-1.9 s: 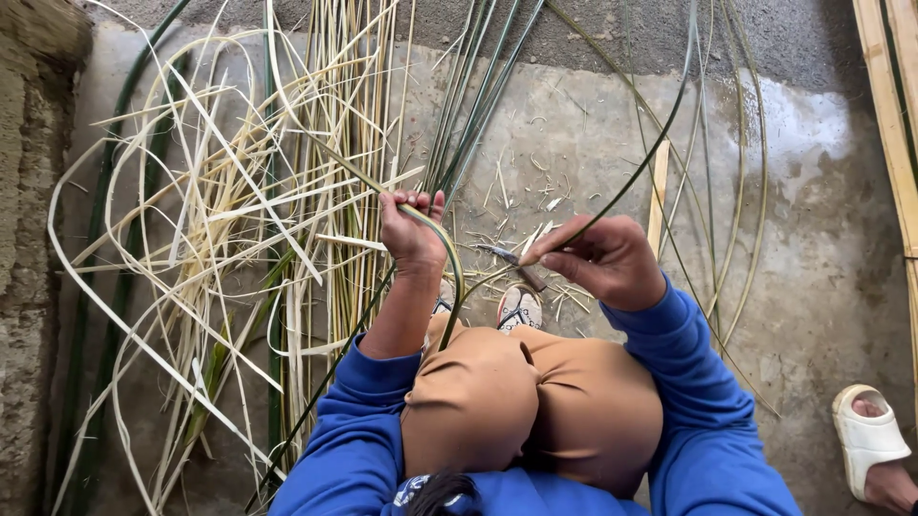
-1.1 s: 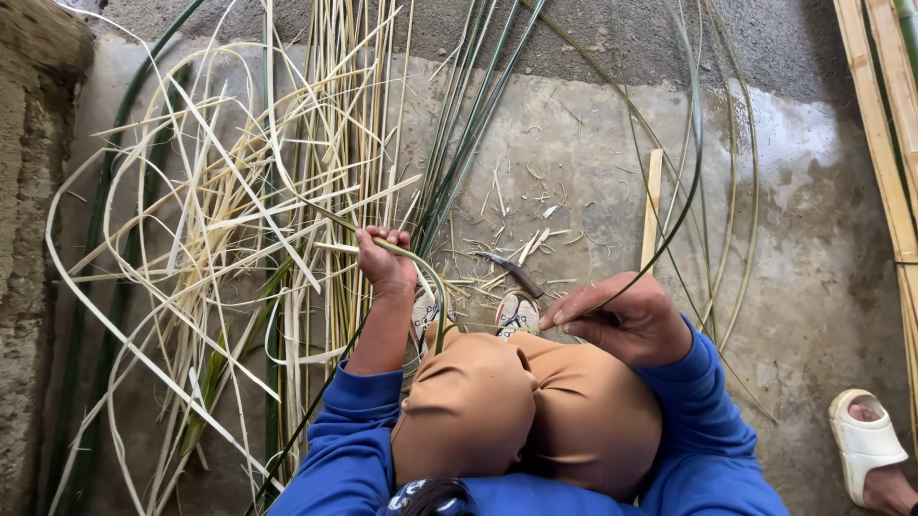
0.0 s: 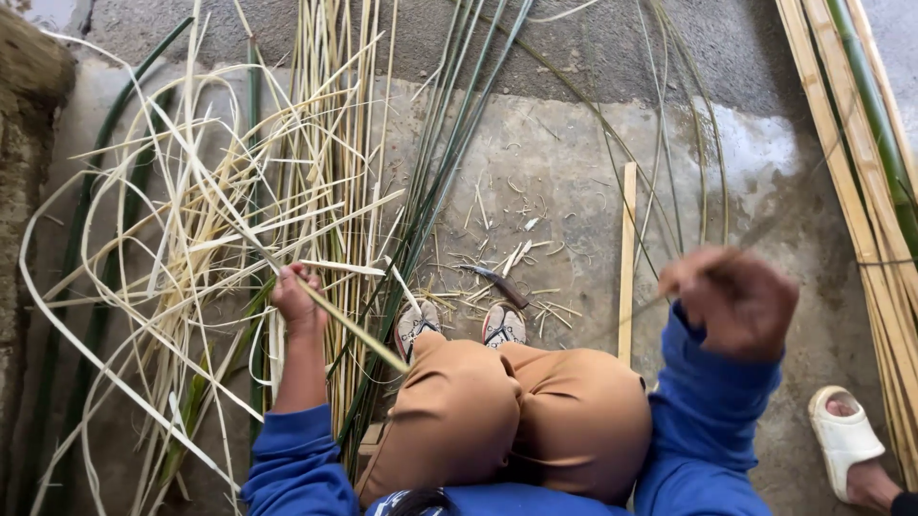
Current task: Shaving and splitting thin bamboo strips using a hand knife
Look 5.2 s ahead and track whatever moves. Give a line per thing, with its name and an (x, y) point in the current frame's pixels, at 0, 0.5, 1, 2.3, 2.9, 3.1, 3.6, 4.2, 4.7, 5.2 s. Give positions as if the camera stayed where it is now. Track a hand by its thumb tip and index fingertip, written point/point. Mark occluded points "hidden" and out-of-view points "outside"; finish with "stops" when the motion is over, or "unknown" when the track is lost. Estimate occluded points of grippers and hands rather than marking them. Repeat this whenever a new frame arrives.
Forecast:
curved knife with dark wooden handle: (498, 282) (498, 282) (498, 282) (498, 282) (505, 161) (506, 141) (517, 178) (534, 159) (518, 180) (518, 173)
thin dark green bamboo skin strip: (760, 229) (674, 236) (692, 256) hidden hidden hidden hidden hidden hidden hidden
long yellowish bamboo strip: (268, 259) (247, 259) (253, 245) (260, 196) stops
bundle of green bamboo strips: (435, 172) (435, 172) (435, 172) (435, 172) (435, 172) (435, 172) (439, 130) (410, 106) (389, 119) (423, 133)
left hand: (280, 265)/(297, 265) (262, 377)/(277, 383) (280, 391)/(274, 401) (398, 274)/(386, 260) (416, 259)/(394, 237) (413, 255)/(396, 237) (406, 241)/(394, 238) (390, 228)/(382, 239) (363, 268)/(353, 274) (399, 288)/(384, 283)
right hand: (690, 274)/(685, 267) (624, 351)/(629, 349) (731, 309)/(717, 303) (567, 290)/(570, 283) (509, 282)/(516, 267) (505, 284)/(515, 272) (515, 296)/(525, 288) (524, 285)/(532, 278) stops

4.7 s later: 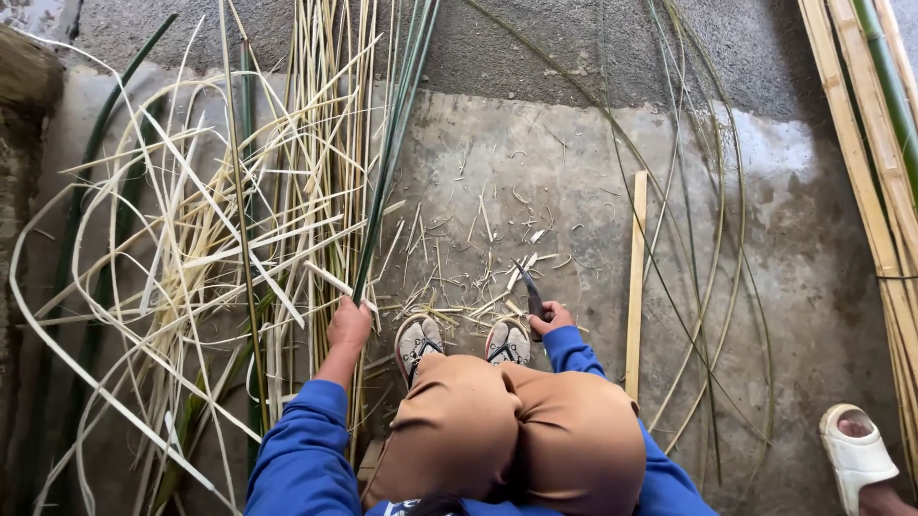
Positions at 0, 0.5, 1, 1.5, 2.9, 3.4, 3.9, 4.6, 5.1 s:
curved knife with dark wooden handle: (532, 294) (529, 292) (522, 292) (515, 292) (453, 162) (381, 206) (416, 150) (424, 162) (402, 200)
bundle of green bamboo strips: (387, 165) (422, 185) (424, 186) (402, 233) stops
slender green bamboo strip: hidden hidden hidden hidden hidden (368, 301) (366, 274) (372, 293) (363, 307)
left hand: (364, 303)/(354, 307) (401, 320)/(386, 315) (404, 313)/(395, 295) (406, 300)/(400, 295) unknown
right hand: (532, 313)/(539, 307) (527, 314)/(535, 307) (530, 300)/(531, 302) (520, 310)/(524, 302) (423, 166)/(438, 170) (345, 234)/(357, 224) (381, 154)/(386, 163) (389, 169)/(390, 180) (356, 228)/(375, 226)

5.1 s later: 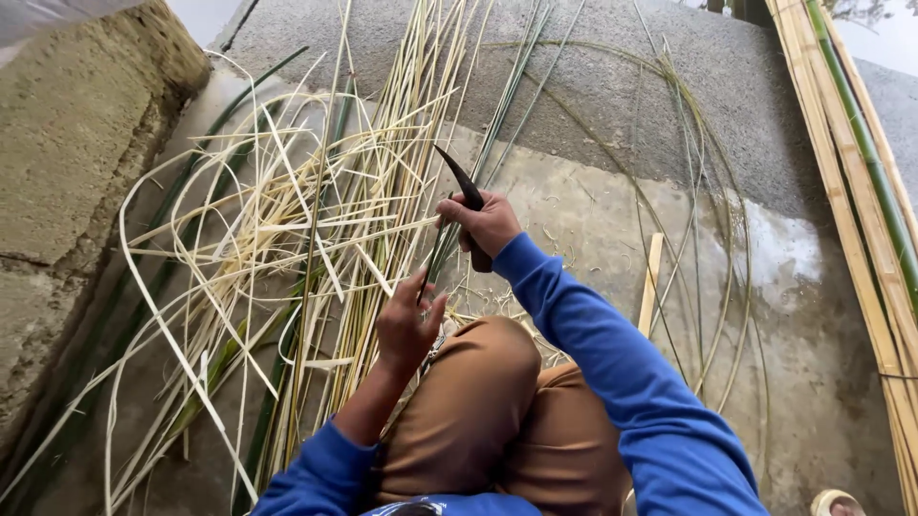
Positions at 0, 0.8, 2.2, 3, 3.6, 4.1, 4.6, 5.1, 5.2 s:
curved knife with dark wooden handle: (472, 201) (514, 248) (571, 280) (557, 278) (574, 284) (560, 282) (611, 274) (563, 294) (563, 296)
slender green bamboo strip: (429, 272) (470, 244) (515, 264) (529, 265) (516, 267) (531, 269) (530, 271) (537, 271) (538, 273)
left hand: (445, 297)/(426, 270) (462, 253)/(476, 244) (508, 270)/(518, 266) (525, 270)/(533, 273) (514, 272)/(517, 272) (528, 275)/(534, 276) (525, 277)/(531, 280) (529, 270)/(532, 278) (530, 270)/(533, 278)
right hand: (441, 205)/(454, 209) (507, 224)/(492, 215) (561, 256)/(550, 238) (550, 254)/(544, 250) (563, 259)/(555, 239) (550, 255)/(546, 251) (603, 244)/(593, 229) (555, 279)/(538, 264) (557, 278)/(538, 263)

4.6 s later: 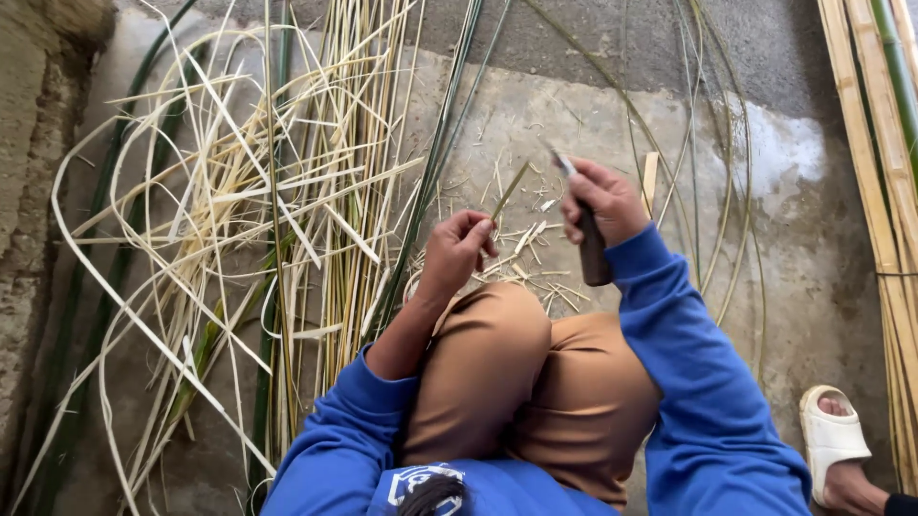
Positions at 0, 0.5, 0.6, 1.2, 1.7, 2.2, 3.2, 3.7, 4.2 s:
curved knife with dark wooden handle: (582, 209) (531, 239) (532, 240) (610, 175) (526, 238) (525, 236) (555, 219) (530, 229) (576, 209)
slender green bamboo strip: (493, 216) (501, 216) (502, 218) (502, 235) (499, 212) (498, 211) (495, 204) (500, 209) (504, 222)
left hand: (489, 223)/(496, 226) (491, 216)/(496, 225) (492, 216)/(497, 225) (495, 235)/(501, 244) (493, 214)/(496, 213) (492, 215)/(495, 209) (491, 207)/(495, 203) (495, 212)/(498, 208) (499, 230)/(503, 223)
right hand: (571, 176)/(559, 160) (521, 223)/(502, 207) (523, 222)/(502, 206) (613, 141)/(597, 122) (510, 213)/(496, 200) (511, 210)/(504, 196) (544, 187)/(533, 166) (518, 205)/(504, 194) (567, 161)/(557, 157)

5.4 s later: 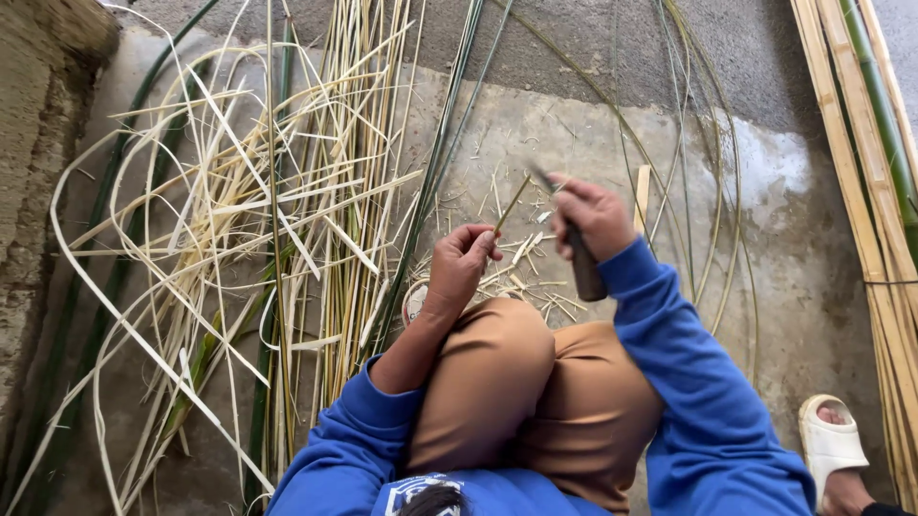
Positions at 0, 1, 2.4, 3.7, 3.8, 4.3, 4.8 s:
curved knife with dark wooden handle: (569, 228) (570, 221) (549, 243) (580, 243) (579, 219) (554, 231) (550, 230)
slender green bamboo strip: (496, 231) (484, 227) (488, 226) (489, 230) (492, 231) (516, 200) (520, 196)
left hand: (491, 234)/(498, 232) (477, 231)/(485, 230) (485, 236)/(491, 232) (508, 187)/(520, 177) (509, 192)/(521, 185) (525, 192)/(522, 186) (524, 194)/(523, 192)
right hand: (560, 194)/(550, 177) (558, 185)/(553, 181) (531, 211)/(522, 191) (557, 199)/(548, 209) (574, 186)/(561, 180) (544, 196)/(530, 174) (539, 196)/(526, 180)

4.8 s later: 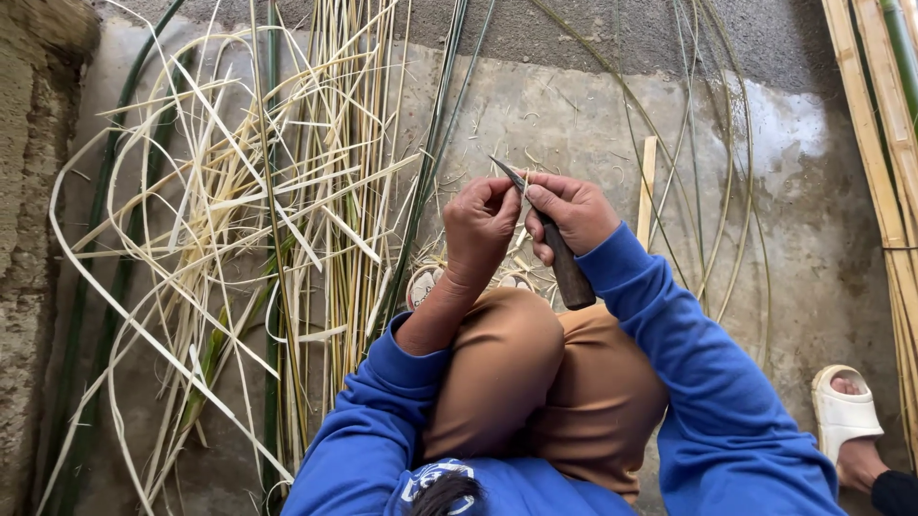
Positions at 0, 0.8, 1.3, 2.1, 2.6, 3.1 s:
curved knife with dark wooden handle: (546, 225) (551, 220) (571, 218) (551, 237) (592, 222) (549, 239)
slender green bamboo strip: (514, 191) (507, 185) (492, 190) (502, 218) stops
left hand: (517, 189)/(517, 187) (506, 185)/(507, 187) (492, 188)/(491, 189) (508, 220)/(509, 220) (502, 208)/(506, 204) (501, 210)/(504, 212)
right hand: (534, 189)/(519, 173) (537, 187)/(532, 170) (561, 189)/(550, 154) (538, 221)/(514, 179) (580, 188)/(558, 161) (535, 216)/(514, 193)

